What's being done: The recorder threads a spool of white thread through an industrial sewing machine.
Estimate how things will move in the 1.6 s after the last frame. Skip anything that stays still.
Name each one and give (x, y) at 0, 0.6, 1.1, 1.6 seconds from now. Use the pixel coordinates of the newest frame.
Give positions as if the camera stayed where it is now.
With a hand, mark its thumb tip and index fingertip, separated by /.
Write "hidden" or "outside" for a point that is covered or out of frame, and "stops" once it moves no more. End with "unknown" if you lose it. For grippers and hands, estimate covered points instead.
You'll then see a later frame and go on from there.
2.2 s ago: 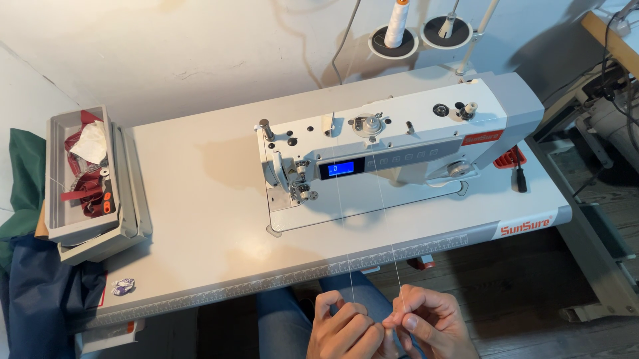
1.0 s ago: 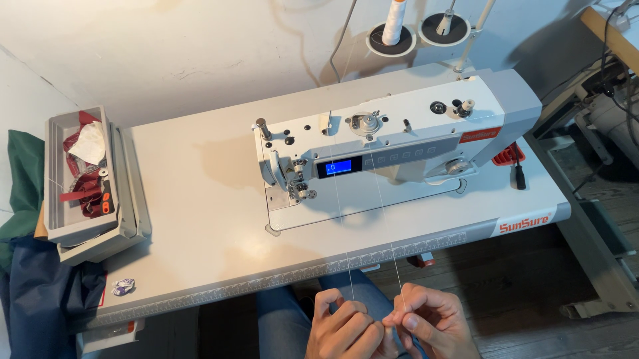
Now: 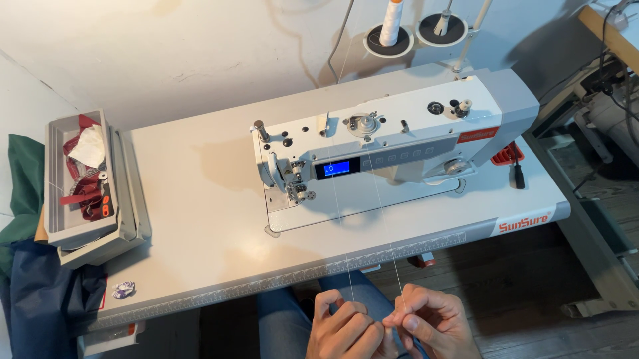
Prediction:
white thread: (399, 279) (406, 274) (416, 253) (417, 255)
right hand: (408, 315)/(396, 319) (415, 306)/(404, 317) (430, 277)/(419, 287) (431, 280)/(420, 289)

